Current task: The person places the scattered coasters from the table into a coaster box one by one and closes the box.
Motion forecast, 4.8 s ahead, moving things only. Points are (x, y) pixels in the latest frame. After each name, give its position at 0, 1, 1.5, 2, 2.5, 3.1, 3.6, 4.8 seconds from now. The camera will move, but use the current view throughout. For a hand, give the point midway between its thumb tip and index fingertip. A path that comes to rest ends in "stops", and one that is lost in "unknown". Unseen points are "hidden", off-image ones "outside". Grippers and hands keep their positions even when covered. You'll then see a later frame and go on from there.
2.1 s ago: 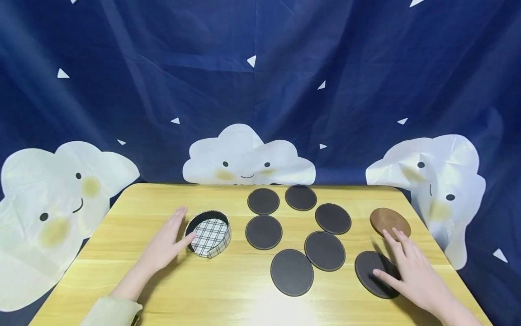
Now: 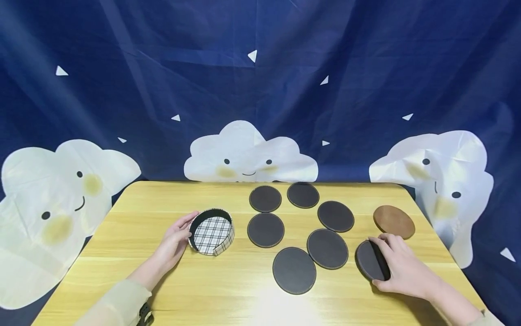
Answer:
black round coaster: (375, 263) (319, 221) (276, 212) (239, 215) (214, 226) (206, 233) (207, 233) (213, 234)
right hand: (371, 261) (315, 220) (274, 211) (236, 216) (209, 227) (202, 233) (202, 234) (204, 227)

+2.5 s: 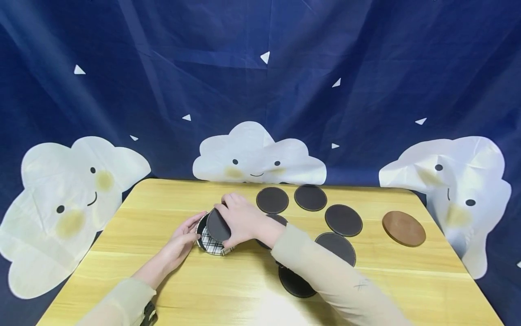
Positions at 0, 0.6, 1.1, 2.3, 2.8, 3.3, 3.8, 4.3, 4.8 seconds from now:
right hand: (217, 226) (209, 232) (209, 233) (212, 226) (231, 204) (260, 200) (293, 201) (318, 206) (328, 213)

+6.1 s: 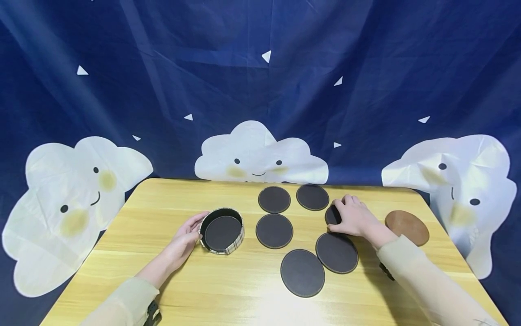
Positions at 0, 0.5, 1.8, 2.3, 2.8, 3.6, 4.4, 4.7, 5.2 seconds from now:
black round coaster: (342, 217) (329, 209) (237, 221) (218, 230) (217, 230) (217, 232) (219, 231) stops
right hand: (331, 217) (318, 209) (227, 220) (208, 232) (207, 234) (207, 234) (207, 229) (216, 218) (247, 199)

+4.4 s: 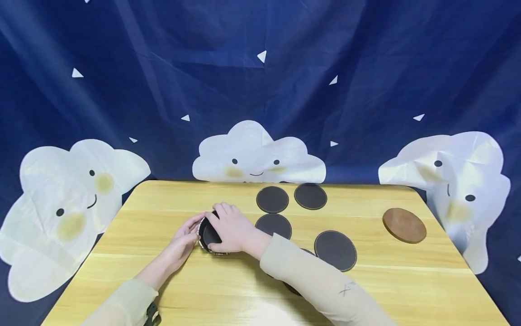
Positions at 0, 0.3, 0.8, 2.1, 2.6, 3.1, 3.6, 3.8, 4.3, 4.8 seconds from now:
black round coaster: (310, 197) (310, 197) (310, 197) (310, 197) (308, 195) (308, 196) (308, 198) (305, 197) (285, 198) (260, 207)
right hand: (205, 230) (214, 219) (245, 199) (294, 197) (294, 195) (295, 199) (294, 204) (290, 202) (271, 202) (245, 211)

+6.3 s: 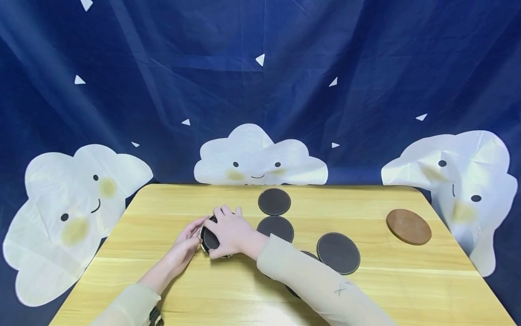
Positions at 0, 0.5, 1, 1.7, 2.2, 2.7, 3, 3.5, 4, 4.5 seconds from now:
right hand: (206, 241) (207, 243) (209, 242) (223, 215) (243, 203) (258, 201) stops

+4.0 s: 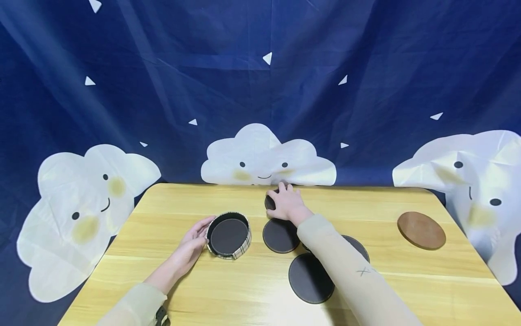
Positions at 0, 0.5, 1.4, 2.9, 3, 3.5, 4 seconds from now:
black round coaster: (279, 201) (281, 200) (271, 202) (228, 226) (226, 228) (223, 234) (223, 234)
right hand: (265, 203) (266, 203) (256, 202) (215, 231) (213, 234) (212, 242) (211, 241)

